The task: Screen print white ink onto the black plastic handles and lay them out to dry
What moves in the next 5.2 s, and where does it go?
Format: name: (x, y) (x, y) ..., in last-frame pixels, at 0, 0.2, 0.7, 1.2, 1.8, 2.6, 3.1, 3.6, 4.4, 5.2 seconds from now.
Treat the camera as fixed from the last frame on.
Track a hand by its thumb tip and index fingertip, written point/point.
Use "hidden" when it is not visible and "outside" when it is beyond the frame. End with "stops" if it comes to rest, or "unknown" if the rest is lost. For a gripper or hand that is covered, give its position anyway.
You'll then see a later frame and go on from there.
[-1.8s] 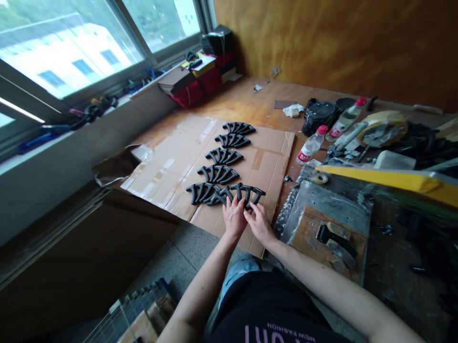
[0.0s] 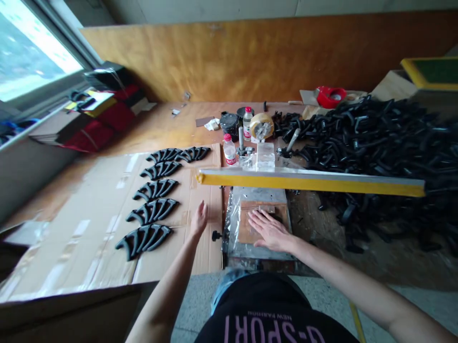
screen printing frame: (304, 181) (304, 181) (269, 224) (265, 221) (272, 225) (288, 166) (288, 166) (288, 166) (276, 193) (263, 216)
clear block squeegee: (266, 156) (266, 156) (264, 187) (273, 228) (262, 183) (265, 150) (265, 150) (265, 150) (265, 150) (270, 228)
black plastic handle: (270, 214) (270, 214) hidden hidden hidden (221, 219) (216, 216) (210, 213) stops
black plastic handle: hidden hidden hidden hidden hidden hidden (306, 197) (263, 217) (267, 221) hidden
left hand: (207, 203)/(207, 199) (204, 179)/(210, 175) (234, 224)/(229, 212) (235, 224)/(232, 216) (228, 214)/(228, 208) (234, 225)/(237, 232) unknown
right hand: (251, 242)/(246, 222) (265, 243)/(257, 238) (275, 192)/(276, 176) (275, 226)/(269, 232) (274, 182)/(271, 165) (285, 213)/(276, 214) (311, 203)/(306, 200) (265, 219)/(269, 217) (288, 218)/(283, 216) (275, 226)/(269, 230)

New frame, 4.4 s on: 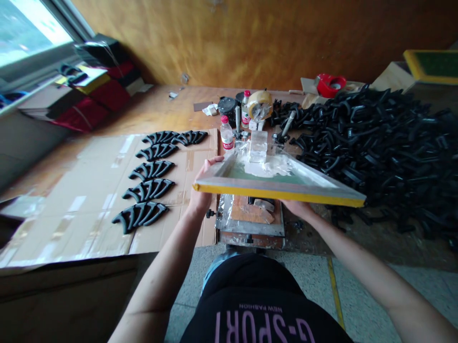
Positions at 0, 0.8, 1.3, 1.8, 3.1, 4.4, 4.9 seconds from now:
screen printing frame: (268, 174) (256, 200) (257, 201) (282, 149) (282, 160) (260, 200) (256, 199)
clear block squeegee: (258, 146) (259, 202) (254, 177) (261, 131) (261, 131) (261, 131) (256, 195)
black plastic handle: (259, 200) hidden hidden (258, 197) hidden (199, 185) (199, 185)
left hand: (208, 164)/(222, 163) (227, 203)/(225, 197) (226, 201)/(222, 193) (203, 141)/(222, 143) unknown
right hand: (278, 197)/(274, 196) (265, 203)/(260, 207) (254, 184)/(249, 175) (266, 196)/(272, 197) (325, 204)/(327, 206) (290, 174)/(284, 173) (259, 197)/(256, 200)

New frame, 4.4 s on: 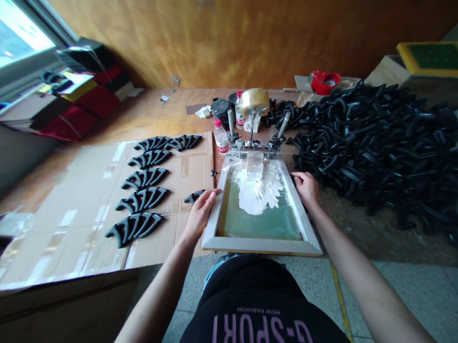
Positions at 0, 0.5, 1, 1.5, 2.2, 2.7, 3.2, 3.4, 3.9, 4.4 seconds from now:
screen printing frame: (259, 204) (255, 203) (256, 204) (280, 157) (283, 150) (283, 150) (260, 203) (256, 201) (255, 202) (257, 204)
clear block squeegee: (254, 166) (254, 203) (255, 208) (256, 134) (256, 134) (256, 134) (256, 134) (255, 174) (254, 205) (256, 168)
black plastic handle: hidden hidden hidden (258, 202) (179, 210) (185, 210) stops
black plastic handle: hidden hidden hidden hidden (293, 203) (265, 199) hidden hidden hidden hidden
left hand: (215, 193)/(219, 190) (224, 206)/(221, 197) (224, 205)/(221, 198) (199, 154)/(213, 154) (188, 204)/(193, 215) (194, 181)/(197, 184) (214, 192)/(221, 190) (226, 207)/(221, 197) (225, 207)/(223, 201) (218, 201)/(218, 194)
right hand: (287, 178)/(282, 176) (257, 202)/(254, 206) (254, 210)/(252, 211) (285, 176)/(286, 177) (296, 200)/(287, 199) (274, 198)/(266, 192) unknown

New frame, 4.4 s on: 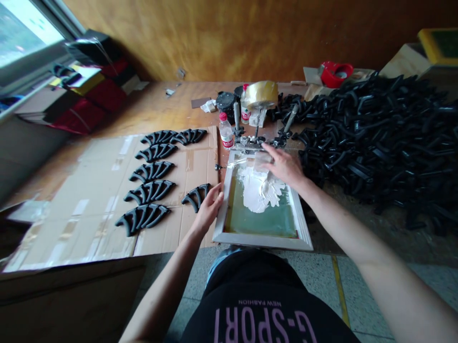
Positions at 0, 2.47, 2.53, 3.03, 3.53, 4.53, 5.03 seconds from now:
screen printing frame: (261, 199) (258, 197) (258, 196) (259, 198) (283, 164) (295, 138) (295, 138)
clear block squeegee: (262, 162) (257, 186) (256, 197) (258, 206) (261, 141) hidden hidden
black plastic handle: hidden hidden hidden hidden (259, 199) (179, 214) (180, 213)
black plastic handle: hidden hidden hidden hidden (302, 211) (302, 206) (257, 196)
left hand: (223, 193)/(223, 187) (228, 204)/(226, 197) (228, 204)/(226, 198) (228, 204)/(225, 196) (192, 149)/(217, 151) (189, 210)/(192, 223) (201, 145)/(219, 143)
right hand: (269, 162)/(267, 148) (260, 190)/(258, 190) (263, 198)/(260, 200) (260, 206)/(255, 204) (291, 167)/(293, 169) (307, 206)/(299, 203) (262, 199)/(256, 196)

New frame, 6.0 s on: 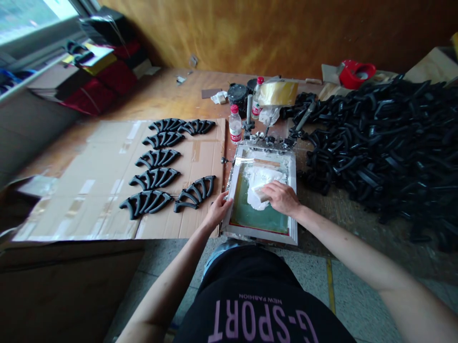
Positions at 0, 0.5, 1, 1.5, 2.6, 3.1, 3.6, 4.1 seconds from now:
screen printing frame: (262, 195) (266, 197) (302, 137) stops
clear block squeegee: (264, 193) (271, 157) hidden hidden hidden hidden hidden hidden
black plastic handle: (185, 203) (185, 203) (185, 203) (185, 203) (178, 204) (177, 204) (178, 204) (177, 198)
black plastic handle: hidden hidden (264, 193) (186, 217) (173, 222) stops
left hand: (233, 200)/(231, 194) (225, 185)/(228, 181) (230, 160)/(240, 160) (188, 211)/(199, 218) (193, 205)/(193, 201) (190, 201)/(194, 201) (193, 200)/(194, 201) (193, 197)/(191, 194)
right hand: (271, 199)/(263, 199) (280, 155)/(283, 141) (273, 196)/(276, 198) (205, 210)/(206, 209) (196, 201)/(197, 195) (196, 199)/(199, 197) (198, 198)/(199, 196) (198, 194)/(199, 191)

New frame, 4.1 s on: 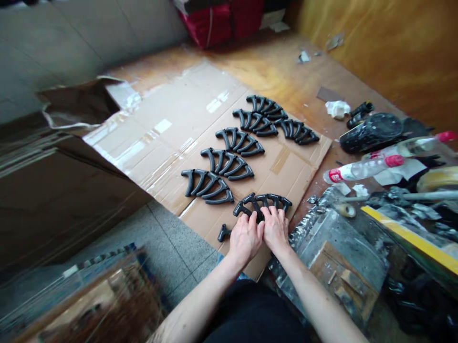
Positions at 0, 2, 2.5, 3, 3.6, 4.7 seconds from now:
screen printing frame: (422, 243) (422, 243) (422, 243) (422, 243) (422, 243) (356, 240)
black plastic handle: (286, 203) hidden hidden hidden hidden (404, 228)
black plastic handle: (276, 201) hidden hidden hidden hidden (394, 222)
black plastic handle: (266, 201) hidden hidden hidden hidden (385, 219)
black plastic handle: (255, 203) hidden hidden hidden hidden (379, 216)
black plastic handle: (242, 209) hidden hidden hidden hidden (369, 215)
black plastic handle: (225, 232) hidden hidden (269, 216) (272, 214) hidden
black plastic handle: hidden (448, 249) (428, 239) (407, 282) outside (359, 299)
right hand: (262, 216)/(262, 210) (434, 249)/(444, 245) (421, 244)/(431, 233) (405, 292)/(403, 276) outside (339, 317)/(335, 301)

